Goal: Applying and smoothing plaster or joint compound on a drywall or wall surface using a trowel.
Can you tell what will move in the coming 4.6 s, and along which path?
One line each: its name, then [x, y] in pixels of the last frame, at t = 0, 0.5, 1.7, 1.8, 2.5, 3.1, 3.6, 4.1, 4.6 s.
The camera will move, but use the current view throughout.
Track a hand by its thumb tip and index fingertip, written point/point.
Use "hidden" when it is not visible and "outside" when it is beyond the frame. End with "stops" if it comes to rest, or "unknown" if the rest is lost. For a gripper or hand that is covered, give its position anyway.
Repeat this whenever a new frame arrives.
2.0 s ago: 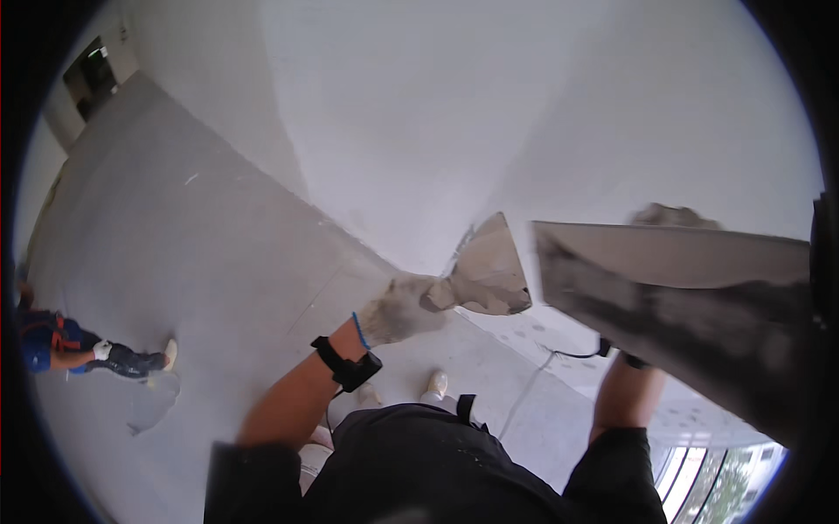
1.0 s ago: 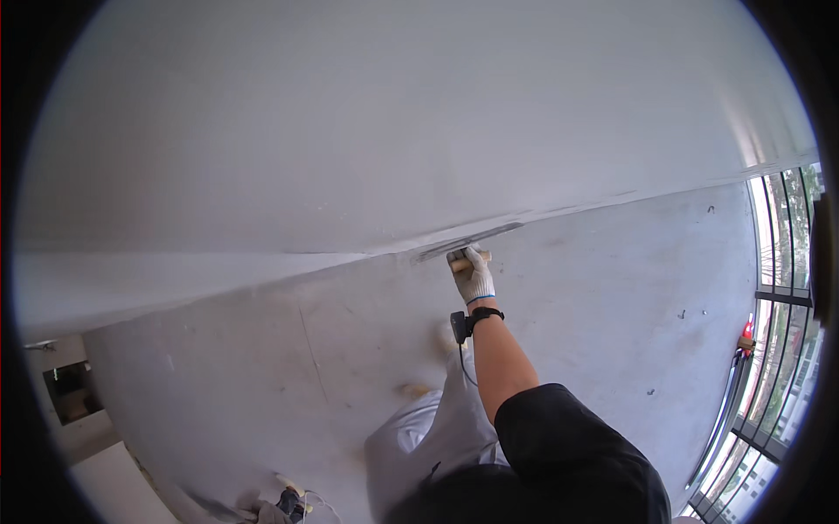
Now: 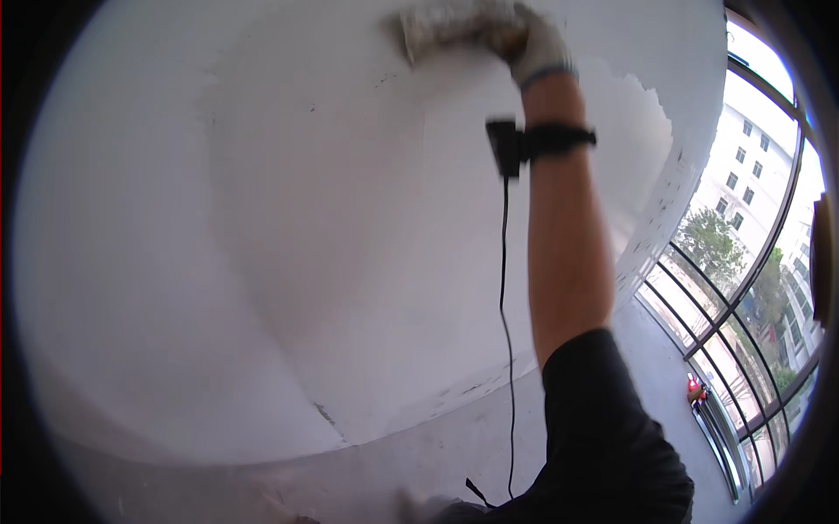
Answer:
rectangular steel plastering trowel: [469, 26] [416, 425] [398, 410] [397, 410] [423, 195] outside outside outside outside
wide putty knife: hidden [301, 461] hidden hidden outside outside outside hidden outside
left hand: outside [311, 511]/[298, 505] outside outside outside outside outside outside outside
right hand: [502, 5]/[494, 13] [419, 316]/[329, 340] [399, 415]/[400, 413] [399, 415]/[400, 413] [470, 182]/[463, 186] [721, 480]/outside outside outside outside

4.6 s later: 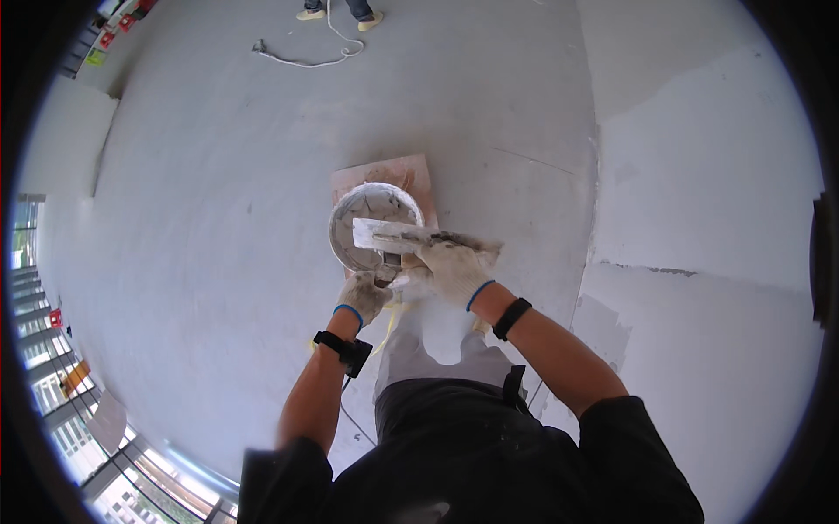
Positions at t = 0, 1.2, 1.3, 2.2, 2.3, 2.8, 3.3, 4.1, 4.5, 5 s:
rectangular steel plastering trowel: [422, 242] [538, 404] [546, 416] [545, 453] [547, 447] [537, 454] [537, 468] [555, 471] [524, 475] [541, 456]
wide putty knife: [389, 262] [356, 357] [365, 377] [359, 407] [341, 422] [342, 440] [381, 316] hidden hidden [364, 265]
left hand: [387, 290]/[383, 284] [376, 389]/[388, 375] [380, 407]/[390, 395] [362, 441]/[365, 426] [349, 453]/[353, 438] [345, 474]/[347, 461] [358, 351]/[353, 339] [371, 264]/[360, 261] [359, 256]/[352, 258] [362, 271]/[357, 271]
right hand: [415, 269]/[426, 260] [548, 400]/[541, 393] [557, 411]/[546, 407] [557, 448]/[546, 448] [557, 443]/[547, 444] [547, 451]/[537, 454] [549, 462]/[539, 468] [562, 466]/[556, 477] [529, 473]/[523, 484] [543, 456]/[541, 461]

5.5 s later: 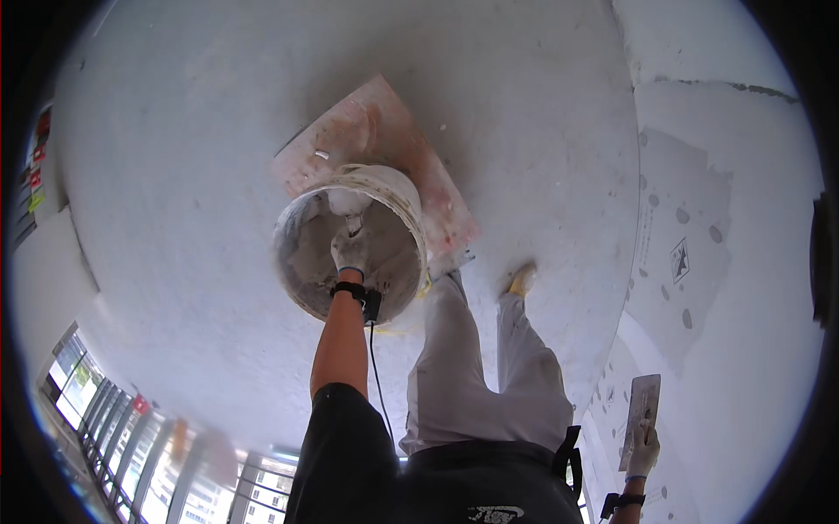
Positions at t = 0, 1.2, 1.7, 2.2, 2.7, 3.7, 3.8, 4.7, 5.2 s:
rectangular steel plastering trowel: [640, 421] outside hidden [711, 461] [625, 387] [624, 348] [627, 346] [669, 242] [632, 443]
wide putty knife: [349, 207] hidden hidden [725, 291] [616, 288] [497, 282] [503, 296] [519, 282] [584, 340]
right hand: [640, 429]/[641, 430] outside unknown

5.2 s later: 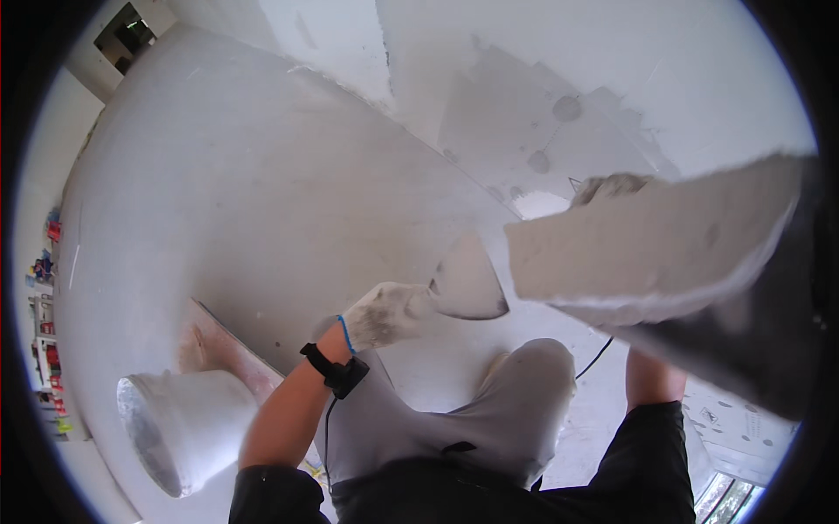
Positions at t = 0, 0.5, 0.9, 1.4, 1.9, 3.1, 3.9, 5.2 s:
rectangular steel plastering trowel: [662, 262] [482, 255] [621, 183] [398, 258] [519, 179] [548, 196] [492, 168] [532, 221]
wide putty knife: [463, 282] [442, 262] [417, 167] [390, 203] [373, 228] [336, 308] [328, 313] [304, 305]
left hand: [426, 323]/[434, 317] [425, 297]/[431, 268] [385, 236]/[379, 229] [377, 212]/[383, 212] [358, 249]/[354, 236] [336, 330]/[331, 334] [330, 331]/[321, 336] [307, 334]/[311, 332]
right hand: [567, 227]/[571, 222] [530, 244]/[528, 235] [660, 175]/[632, 175] [413, 299]/[405, 260] [527, 203]/[526, 163] [522, 209]/[525, 206] [474, 181]/[481, 183] [515, 233]/[518, 235]

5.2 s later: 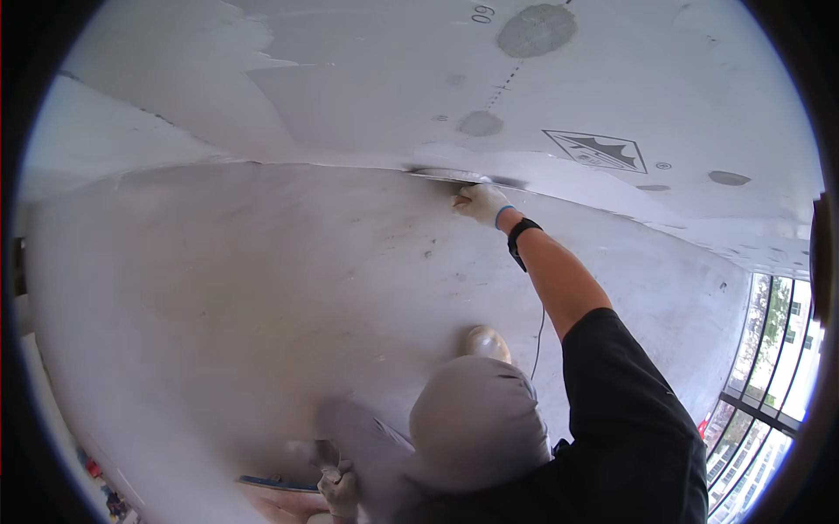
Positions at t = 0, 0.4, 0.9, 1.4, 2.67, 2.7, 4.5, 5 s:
rectangular steel plastering trowel: [467, 178] [427, 180] [465, 199] [634, 247] [675, 398] [677, 390] [642, 241] [679, 222]
wide putty knife: [317, 453] [316, 452] [307, 447] [299, 434] hidden hidden [297, 413] [316, 465]
left hand: [346, 475]/[345, 468] [349, 468]/[351, 469] [339, 472]/[335, 462] [322, 454]/[321, 457] [539, 415]/[551, 394] [533, 418]/[545, 394] [305, 486]/[312, 474] [341, 504]/[347, 487]
right hand: [456, 209]/[459, 205] [411, 212]/[413, 206] [446, 218]/[449, 219] [614, 255]/[615, 255] [688, 402]/[674, 403] [692, 393]/[680, 395] [651, 249]/[645, 238] [684, 229]/[678, 224]

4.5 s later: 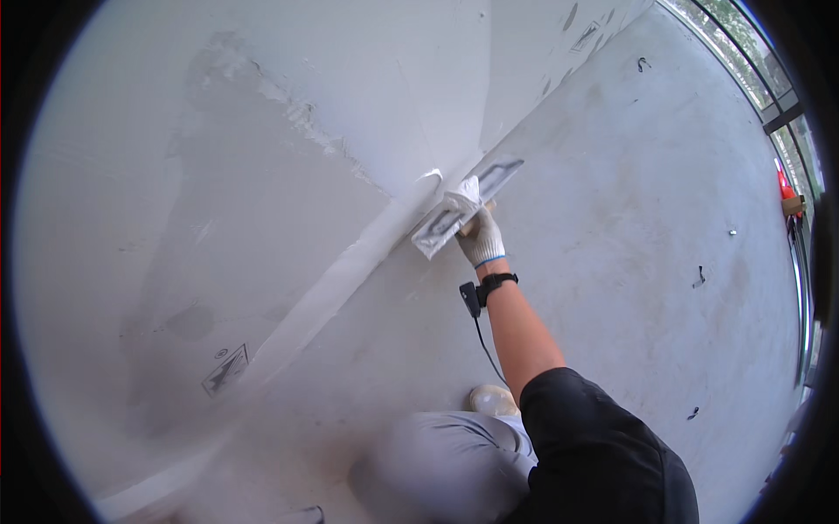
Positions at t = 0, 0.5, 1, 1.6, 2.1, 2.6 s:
rectangular steel plastering trowel: [465, 206] [448, 169] [418, 219] [487, 160] [401, 268] [326, 421]
wide putty knife: [312, 514] outside [373, 516] [370, 513] [369, 521] outside
left hand: outside outside outside outside/[400, 521] outside outside
right hand: [480, 202]/[470, 196] [458, 169]/[454, 167] [426, 220]/[423, 219] [502, 145]/[497, 140] [407, 261]/[409, 265] [326, 417]/[334, 415]

